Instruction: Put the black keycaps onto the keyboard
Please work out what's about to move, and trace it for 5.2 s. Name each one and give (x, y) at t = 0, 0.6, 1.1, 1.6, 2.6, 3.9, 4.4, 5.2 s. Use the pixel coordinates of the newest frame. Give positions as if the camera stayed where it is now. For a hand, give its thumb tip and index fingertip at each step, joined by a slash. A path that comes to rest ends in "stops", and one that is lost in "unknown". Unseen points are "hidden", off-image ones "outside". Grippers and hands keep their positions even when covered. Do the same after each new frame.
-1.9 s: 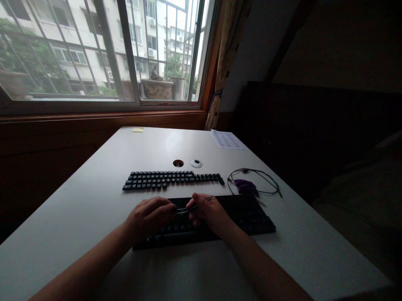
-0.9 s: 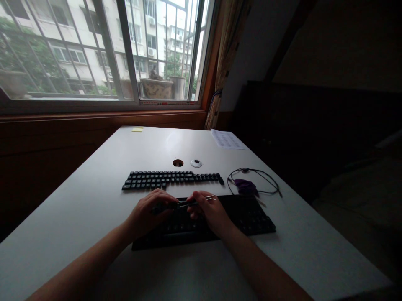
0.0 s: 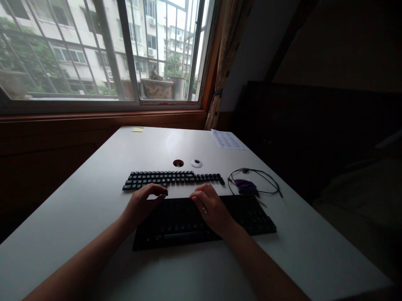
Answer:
wire keycap puller: (203, 207) hidden hidden (180, 192) (178, 194) (177, 197) stops
black keycap: (165, 196) (168, 195) (167, 194) (172, 191) stops
left hand: (164, 196)/(165, 191) (164, 198)/(165, 192) (165, 198)/(165, 193) (162, 198)/(164, 200) (163, 199)/(164, 201) (167, 203)/(172, 197) stops
right hand: (195, 199)/(190, 200) (172, 197)/(168, 191) (171, 198)/(168, 193) (175, 194)/(174, 192) (174, 194)/(172, 190) (175, 196)/(171, 194) (177, 196)/(171, 193) (178, 197)/(170, 193)

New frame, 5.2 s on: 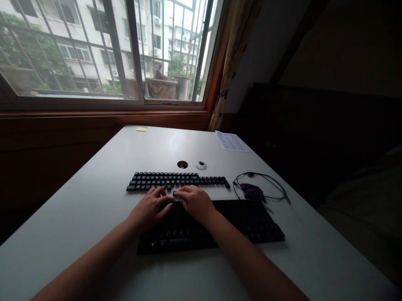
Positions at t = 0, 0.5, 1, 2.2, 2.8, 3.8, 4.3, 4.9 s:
wire keycap puller: (181, 200) (183, 200) (182, 198) (183, 198) (183, 198) (191, 185) (223, 193) (217, 204)
left hand: (171, 205)/(176, 201) (170, 203)/(171, 203) (166, 198)/(169, 190) (168, 199)/(172, 189) (168, 199)/(172, 188) (167, 198)/(171, 188) (171, 206)/(175, 206) (174, 217)/(175, 218)
right hand: (183, 200)/(174, 195) (179, 197)/(175, 193) (180, 195)/(174, 188) (182, 197)/(174, 187) (183, 197)/(174, 186) (188, 186)/(187, 180) (222, 187)/(219, 200) (211, 197)/(214, 214)

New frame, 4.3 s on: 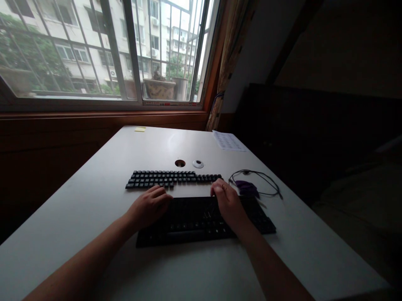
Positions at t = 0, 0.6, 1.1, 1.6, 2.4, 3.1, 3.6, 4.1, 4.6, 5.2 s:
wire keycap puller: (217, 188) (211, 199) (214, 201) (210, 209) (205, 207) (200, 209) (199, 209) (195, 214) (199, 218) hidden
black keycap: hidden hidden hidden hidden hidden (188, 223) (185, 220) (176, 207) (180, 209) (179, 208)
left hand: (168, 201)/(173, 202) (171, 213)/(172, 214) (170, 212)/(172, 214) (170, 213)/(171, 214) (176, 219)/(184, 215) (186, 224)/(179, 227) (179, 221)/(183, 222) (172, 208)/(176, 208) (174, 213)/(179, 210) (173, 208)/(176, 207)
right hand: (216, 182)/(213, 195) (206, 192)/(209, 208) (212, 186)/(211, 202) (201, 203)/(211, 216) (205, 191)/(202, 206) (200, 195)/(197, 210) (196, 199)/(195, 209) (192, 212)/(196, 220) (190, 212)/(190, 213) (184, 212)/(184, 213)

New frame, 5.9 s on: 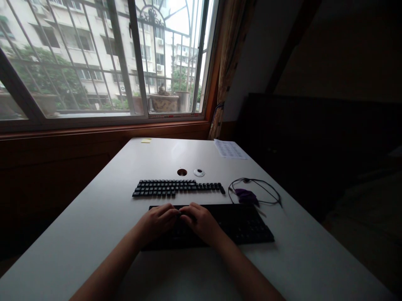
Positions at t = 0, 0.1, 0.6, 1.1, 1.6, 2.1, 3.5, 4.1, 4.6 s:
black keycap: (180, 214) (181, 215) (181, 213) (180, 216) (180, 216) (180, 215) (181, 196) (178, 195) (178, 194)
left hand: (174, 218)/(177, 216) (174, 218)/(178, 216) (175, 216)/(178, 213) (176, 219)/(178, 216) (175, 221)/(178, 217) (174, 219)/(178, 216) (162, 206)/(163, 210) (163, 206)/(163, 210) (161, 203)/(162, 204)
right hand: (183, 217)/(180, 213) (183, 218)/(180, 212) (185, 218)/(183, 212) (184, 221)/(183, 215) (184, 223)/(181, 215) (184, 221)/(182, 215) (185, 201)/(181, 197) (184, 200)/(178, 193) (181, 198)/(177, 192)

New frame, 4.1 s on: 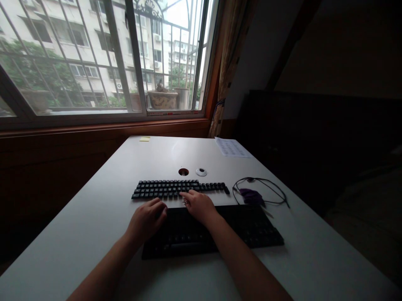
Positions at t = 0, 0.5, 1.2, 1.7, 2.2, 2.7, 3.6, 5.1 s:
left hand: (165, 209)/(165, 213) (162, 206)/(163, 207) (170, 206)/(173, 196) (171, 206)/(172, 194) (171, 206)/(171, 193) (168, 205)/(167, 195) stops
right hand: (186, 201)/(180, 194) (183, 199)/(179, 193) (178, 203)/(176, 194) (178, 202)/(176, 194) (179, 202)/(176, 193) (186, 202)/(180, 193) stops

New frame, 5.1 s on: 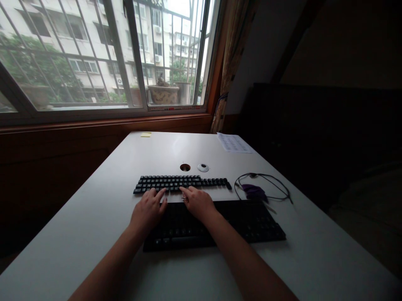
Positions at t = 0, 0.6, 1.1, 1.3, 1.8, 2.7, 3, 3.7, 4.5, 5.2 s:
wire keycap puller: (185, 197) (185, 198) (184, 198) (184, 198) (186, 198) (184, 200) (184, 200) (204, 180) (226, 209) (229, 212)
left hand: (165, 199)/(166, 189) (166, 200)/(167, 189) (168, 200)/(171, 189) (170, 200)/(173, 190) (173, 190)/(177, 189) (175, 190)/(175, 193) (175, 190)/(176, 190) (175, 192)/(177, 192) (186, 213)/(187, 216) (185, 213)/(188, 216)
right hand: (184, 196)/(180, 187) (184, 196)/(180, 188) (184, 196)/(180, 188) (184, 196)/(180, 187) (187, 195)/(182, 187) (187, 198)/(179, 190) (187, 198)/(178, 189) (201, 177)/(197, 183) (217, 205)/(219, 214) (225, 201)/(224, 209)

